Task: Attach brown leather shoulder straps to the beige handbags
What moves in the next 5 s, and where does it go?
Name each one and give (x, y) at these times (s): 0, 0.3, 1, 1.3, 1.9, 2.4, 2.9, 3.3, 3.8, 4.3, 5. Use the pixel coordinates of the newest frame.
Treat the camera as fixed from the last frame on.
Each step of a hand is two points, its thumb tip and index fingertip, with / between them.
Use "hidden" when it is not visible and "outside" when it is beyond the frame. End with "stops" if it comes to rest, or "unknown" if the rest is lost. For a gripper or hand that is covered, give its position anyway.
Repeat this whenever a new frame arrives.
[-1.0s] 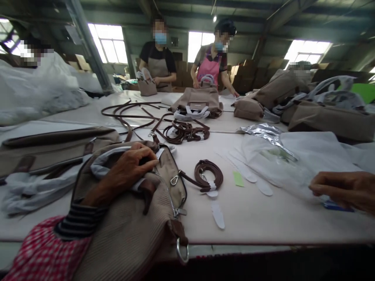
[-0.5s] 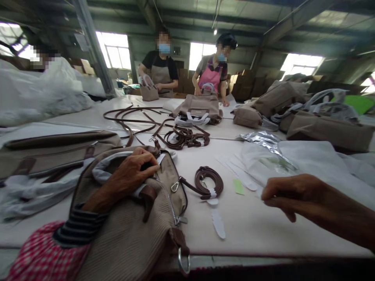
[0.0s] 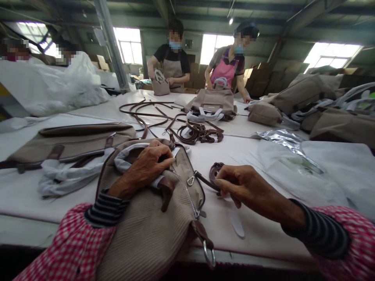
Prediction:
beige handbag with wrapped handles: (151, 215) (150, 214) (155, 211) (155, 213) (157, 215) (157, 213) (154, 209) (154, 207) (156, 209) (159, 205) (159, 203)
coiled brown leather strap: (217, 175) (201, 178) hidden hidden hidden hidden (221, 166) (218, 165) (206, 177) (208, 180) (215, 176)
left hand: (174, 158)/(172, 162) (173, 157)/(171, 161) (172, 154)/(169, 160) (172, 154)/(169, 160) (172, 155)/(170, 159) (173, 155)/(170, 160) (170, 160)/(173, 155) (166, 161)/(170, 159) (176, 150)/(173, 148) (180, 159)/(182, 161) (175, 152)/(175, 156)
right hand: (216, 182)/(219, 190) (203, 175)/(208, 183) (201, 169)/(199, 175) (188, 168)/(189, 173) (186, 167)/(187, 171) (182, 165)/(183, 167) (181, 164)/(179, 166) (179, 165)/(176, 164) (175, 158)/(174, 160) (178, 155)/(183, 159) (199, 142)/(202, 145)

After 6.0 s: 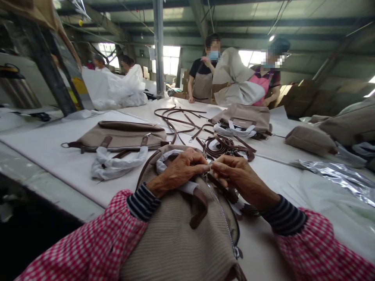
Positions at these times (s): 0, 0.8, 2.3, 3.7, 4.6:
beige handbag with wrapped handles: (185, 219) (185, 220) (184, 233) (176, 247) (176, 232)
coiled brown leather strap: (243, 203) (243, 203) (246, 195) (235, 195) hidden
left hand: (210, 167)/(208, 172) (209, 171)/(207, 175) (196, 181)/(202, 194) (179, 199)/(193, 211) (225, 193)/(214, 203)
right hand: (212, 161)/(215, 172) (209, 164)/(213, 174) (259, 210)/(259, 209) (215, 218)/(215, 219) (189, 230)/(189, 219)

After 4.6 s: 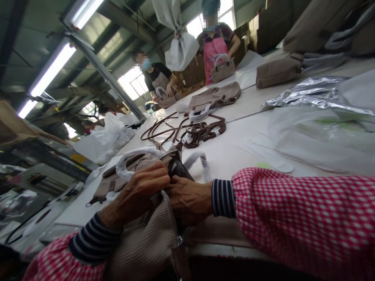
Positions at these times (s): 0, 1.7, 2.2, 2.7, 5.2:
beige handbag with wrapped handles: (146, 226) hidden hidden hidden (168, 214)
right hand: (174, 218)/(173, 211) (264, 135)/(256, 124) (287, 111)/(291, 72) (240, 163)/(231, 157) (185, 167)/(192, 161)

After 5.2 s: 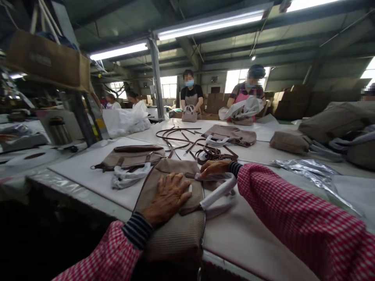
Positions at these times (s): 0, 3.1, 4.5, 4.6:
beige handbag with wrapped handles: (173, 211) (231, 128) stops
beige handbag with wrapped handles: (130, 158) (180, 196) (162, 211) (162, 212)
right hand: (199, 179)/(205, 177) (205, 162)/(204, 157) (212, 185)/(211, 187) (212, 191)/(211, 193)

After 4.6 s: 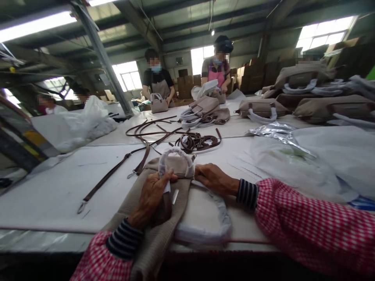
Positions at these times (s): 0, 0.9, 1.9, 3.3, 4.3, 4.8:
beige handbag with wrapped handles: (154, 212) (168, 197) (163, 213) (162, 209) (171, 218) (174, 227)
right hand: (198, 177)/(198, 178) (194, 206)/(196, 207) (197, 204)/(197, 203) (174, 171)/(178, 172) (184, 179)/(183, 178) (185, 178)/(186, 177)

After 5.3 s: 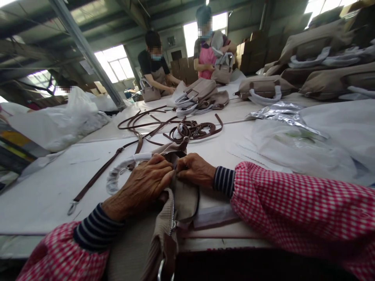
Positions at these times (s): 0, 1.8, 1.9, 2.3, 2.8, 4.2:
beige handbag with wrapped handles: (155, 222) (149, 207) (149, 208) (150, 214) (170, 216) (165, 209)
small green tag: hidden (273, 178) (272, 178) (257, 172) (187, 167) (190, 171)
right hand: (180, 175)/(179, 177) (278, 184)/(281, 185) (282, 186)/(282, 188) (268, 174)/(275, 178) (193, 171)/(192, 172) (196, 176)/(194, 178)

